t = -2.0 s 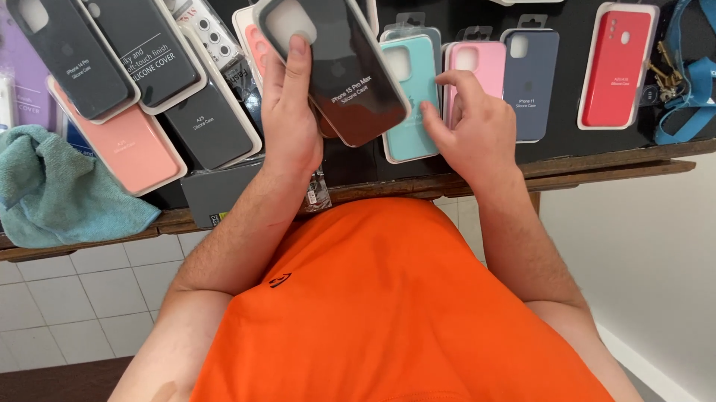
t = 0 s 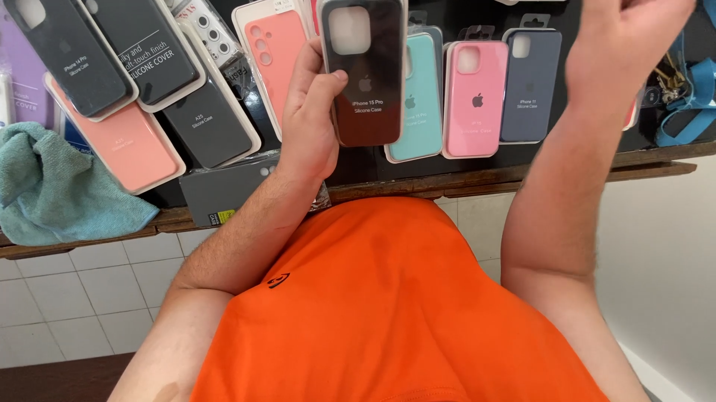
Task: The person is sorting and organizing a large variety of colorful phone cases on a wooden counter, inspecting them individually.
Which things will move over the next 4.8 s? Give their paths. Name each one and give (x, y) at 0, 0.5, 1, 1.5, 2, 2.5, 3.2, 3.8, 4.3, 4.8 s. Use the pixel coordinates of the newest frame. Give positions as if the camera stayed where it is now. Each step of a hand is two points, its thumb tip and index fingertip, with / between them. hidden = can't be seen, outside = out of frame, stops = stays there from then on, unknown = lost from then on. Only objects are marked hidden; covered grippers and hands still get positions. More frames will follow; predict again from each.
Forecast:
black iPhone 15 Pro case: (365, 69) (408, 77) (420, 71) (432, 64) (444, 58) (416, 87) stops
left hand: (340, 74)/(344, 52) (381, 83)/(385, 50) (367, 83)/(366, 47) (352, 74)/(350, 39) (388, 95)/(387, 43) (395, 125)/(384, 65) (398, 126)/(376, 48) (358, 158)/(320, 97) (256, 182)/(172, 127) (115, 162)/outside
right hand: outside/(625, 6) (440, 97)/(440, 93) outside/(662, 9) unknown

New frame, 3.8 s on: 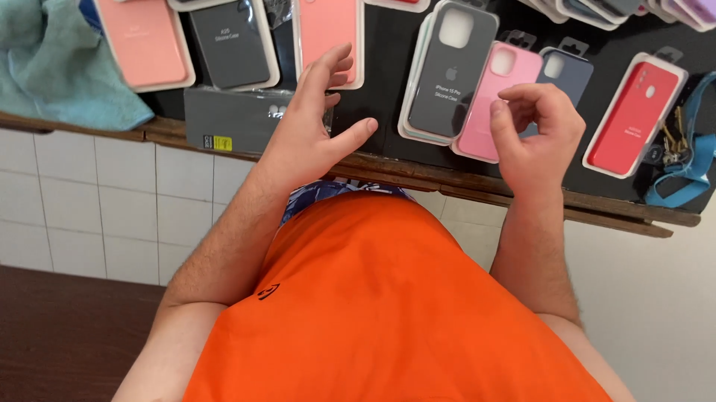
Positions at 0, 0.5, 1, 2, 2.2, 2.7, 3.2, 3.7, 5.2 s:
left hand: (369, 121)/(350, 48) (261, 113)/(192, 27) (120, 50)/outside (186, 4)/outside (197, 19)/outside outside outside outside outside
right hand: (501, 102)/(503, 100) (338, 113)/(333, 102) (195, 58)/(192, 28) outside outside outside outside outside outside

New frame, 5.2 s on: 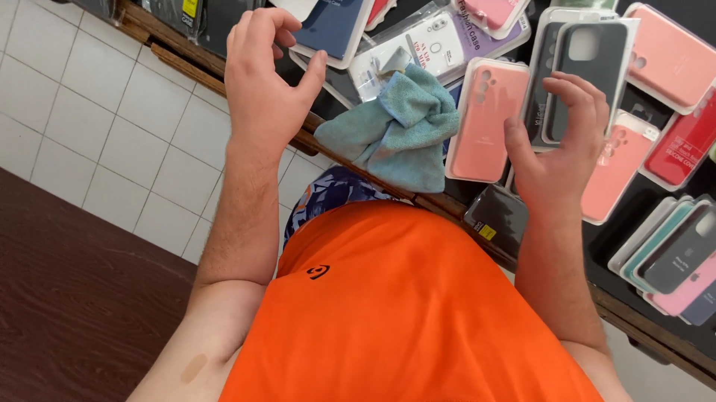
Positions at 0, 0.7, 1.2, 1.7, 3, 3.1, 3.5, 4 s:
right hand: (516, 119)/(544, 85) outside outside outside outside outside outside (353, 3)/outside

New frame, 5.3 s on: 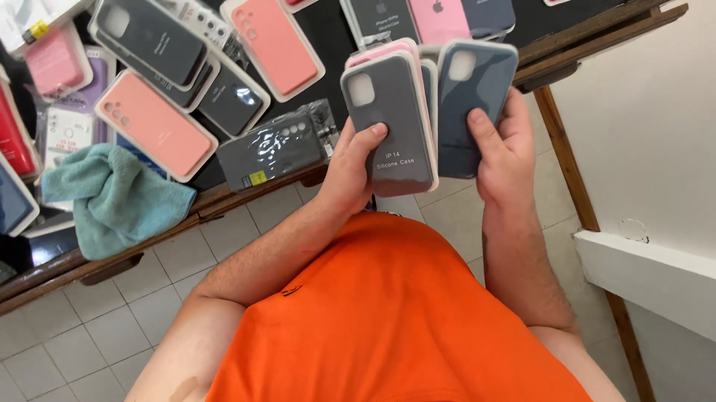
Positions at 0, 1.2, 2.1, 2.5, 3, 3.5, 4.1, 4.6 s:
dark gray IP 14 case: (389, 126) outside outside outside outside outside outside outside
bright pink Apple logo case: (392, 51) outside outside outside (382, 0) (375, 5) outside outside
dark teal IP 14 case: (428, 100) hidden (346, 13) (370, 12) (352, 5) (343, 5) (345, 12) outside
bunch of slate blue iPhone cases: (472, 108) outside stops
left hand: (380, 127)/(383, 114) (436, 13)/(408, 1) (391, 3)/outside (418, 13)/outside (397, 3)/outside (389, 4)/outside (392, 9)/outside (399, 0)/outside
right hand: (479, 110)/(486, 90) (467, 34)/outside outside outside (444, 39)/outside (430, 47)/outside outside outside

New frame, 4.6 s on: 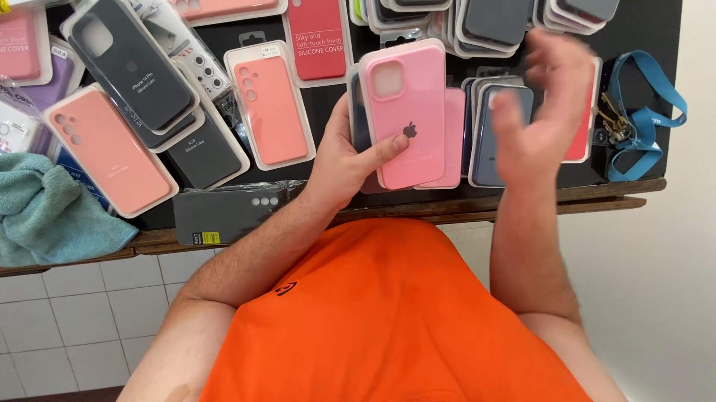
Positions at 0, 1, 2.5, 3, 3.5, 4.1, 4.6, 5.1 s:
black iPhone 14 Pro case: (132, 67) (132, 67) (132, 67) (132, 67) (132, 67) (166, 91) (189, 107) (267, 125)
dark teal IP 14 case: (359, 109) (377, 132) hidden hidden hidden hidden hidden hidden
left hand: (401, 138)/(377, 84) (368, 121)/(370, 92) (392, 136)/(395, 100) (378, 139)/(356, 88) (376, 146)/(342, 96) (244, 237)/(241, 230) (160, 198)/(145, 169) (168, 193)/(161, 161)
right hand: (497, 97)/(534, 34) outside unknown

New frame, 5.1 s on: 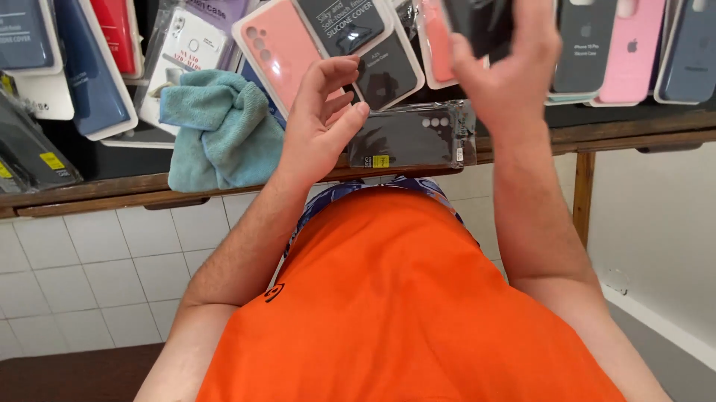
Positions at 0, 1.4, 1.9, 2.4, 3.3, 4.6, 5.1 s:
salmon pink A15 case: (282, 54) (282, 54) (282, 54) (282, 54) (294, 61) (311, 26) (311, 26)
left hand: (361, 103)/(354, 70) (444, 139)/(430, 113) (431, 132)/(417, 105) (352, 135)/(341, 112) (304, 102)/(260, 35) (282, 112)/(245, 73) (152, 111)/(82, 79)

